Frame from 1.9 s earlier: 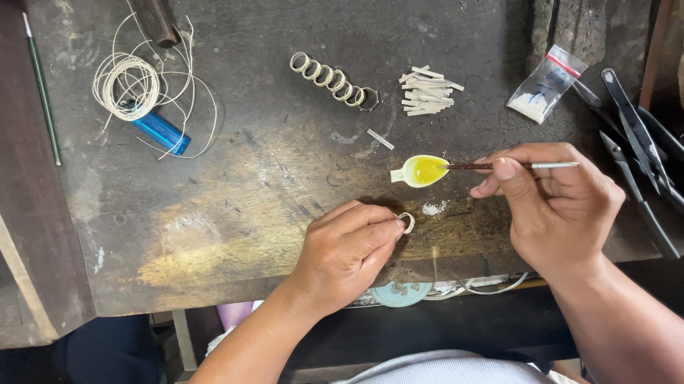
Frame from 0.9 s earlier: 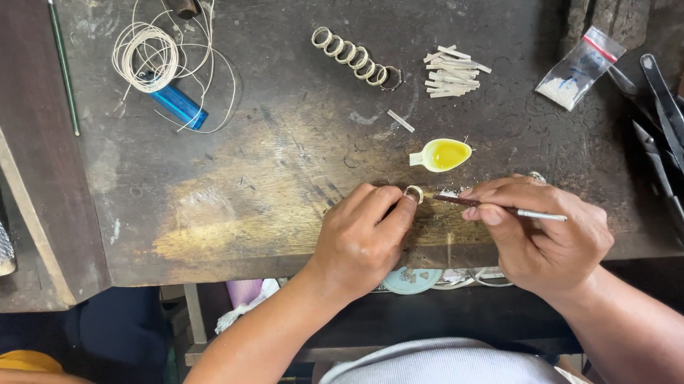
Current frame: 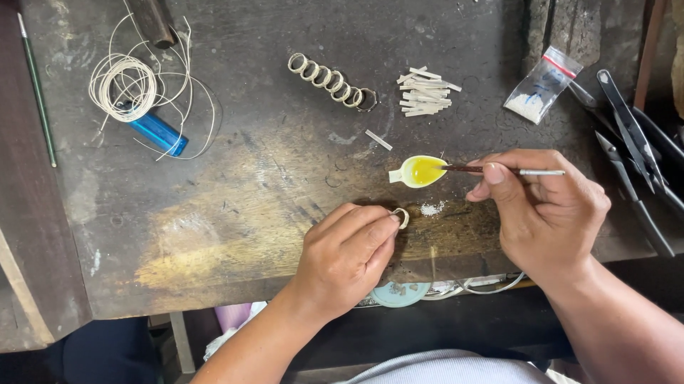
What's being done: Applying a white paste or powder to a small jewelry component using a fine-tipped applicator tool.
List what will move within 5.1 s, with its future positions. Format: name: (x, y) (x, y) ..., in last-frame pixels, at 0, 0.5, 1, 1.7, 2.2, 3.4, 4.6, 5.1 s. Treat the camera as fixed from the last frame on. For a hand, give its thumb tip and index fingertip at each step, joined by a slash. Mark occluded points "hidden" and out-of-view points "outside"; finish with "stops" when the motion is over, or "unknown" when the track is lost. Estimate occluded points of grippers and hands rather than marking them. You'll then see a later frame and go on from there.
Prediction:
small silver ring: (400, 219) (397, 213) (391, 209) (392, 211) (401, 220) (408, 230) stops
fine brown brush with silver end: (497, 170) (508, 175) (472, 220) (470, 222) (516, 165) (505, 177) (478, 200) (479, 201)
left hand: (392, 223)/(397, 225) (392, 219)/(396, 218) (383, 220)/(388, 216) (383, 221)/(389, 212) (396, 226)/(396, 228) (409, 235)/(407, 240) (402, 232)/(404, 236) (402, 232)/(405, 236)
right hand: (489, 162)/(490, 162) (503, 165)/(502, 171) (464, 218)/(464, 215) (457, 221)/(460, 214) (520, 171)/(507, 161) (502, 167)/(500, 169) (485, 198)/(479, 194) (486, 198)/(481, 195)

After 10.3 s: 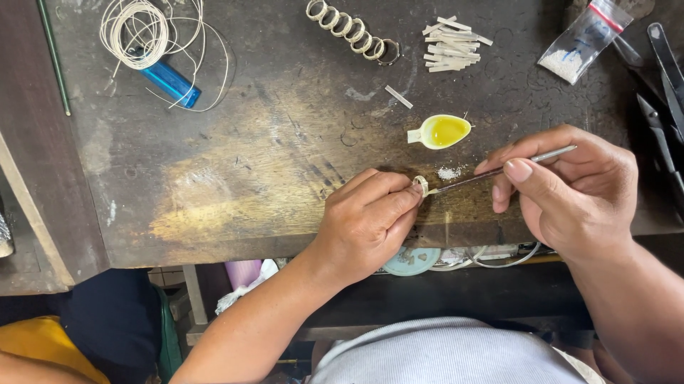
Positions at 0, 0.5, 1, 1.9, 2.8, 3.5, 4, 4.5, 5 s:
fine brown brush with silver end: (502, 170) (506, 169) (507, 168) (502, 171) (537, 138) (533, 145) (501, 169) stops
right hand: (508, 165)/(505, 160) (512, 163)/(511, 161) (511, 163)/(512, 160) (507, 164)/(507, 162) (536, 124)/(534, 133) (536, 128)/(536, 137) (510, 162)/(502, 160) stops

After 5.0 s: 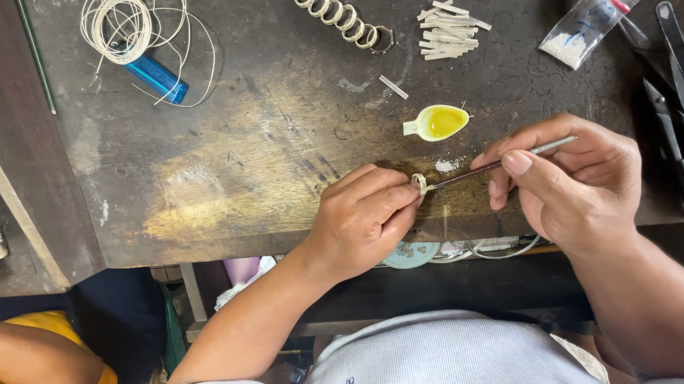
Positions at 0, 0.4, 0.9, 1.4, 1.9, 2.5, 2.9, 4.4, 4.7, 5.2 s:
fine brown brush with silver end: (501, 163) (501, 164) (503, 164) (501, 165) (503, 165) (503, 166) (501, 167) (503, 164) (504, 163) (530, 150)
right hand: (508, 158)/(504, 153) (508, 159)/(503, 154) (508, 156)/(506, 153) (505, 158)/(503, 156) (506, 158)/(505, 156) (505, 159)/(507, 156) (504, 161)/(505, 156) (506, 157)/(507, 157) (509, 155)/(508, 155) (537, 136)/(535, 143)

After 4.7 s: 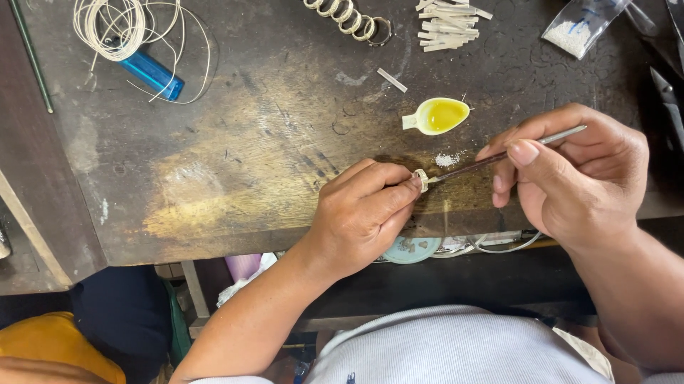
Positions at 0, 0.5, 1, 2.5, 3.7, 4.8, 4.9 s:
small silver ring: (421, 179) (419, 181) (402, 181) (406, 169) (412, 164) (403, 164) (401, 163)
fine brown brush with silver end: (507, 155) (534, 141) (534, 122) (532, 140) (538, 107) (544, 128) (514, 146)
left hand: (419, 186)/(419, 189) (418, 186)/(418, 191) (395, 191)/(399, 188) (402, 178)/(404, 187) (400, 169)/(407, 167) (395, 167)/(395, 172) (391, 167)/(391, 177)
right hand: (512, 146)/(512, 146) (542, 126)/(540, 133) (553, 101)/(549, 119) (546, 126)/(534, 143) (546, 93)/(541, 100) (555, 117)/(546, 125) (532, 137)/(525, 144)

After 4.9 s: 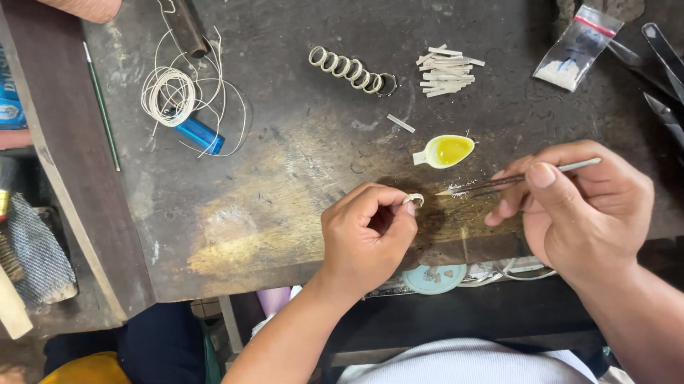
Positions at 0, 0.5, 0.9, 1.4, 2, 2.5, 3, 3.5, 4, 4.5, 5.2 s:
fine brown brush with silver end: (518, 178) (492, 185) (491, 187) (536, 162) (532, 146) (521, 175) (494, 192) (493, 195) stops
right hand: (534, 170)/(529, 176) (507, 185)/(496, 181) (504, 187)/(493, 183) (538, 158)/(533, 159) (534, 141)/(537, 141) (537, 167)/(529, 171) (506, 189)/(498, 186) (504, 197)/(496, 186) (506, 196)/(498, 188) (499, 200)/(493, 189) (504, 198)/(502, 191)

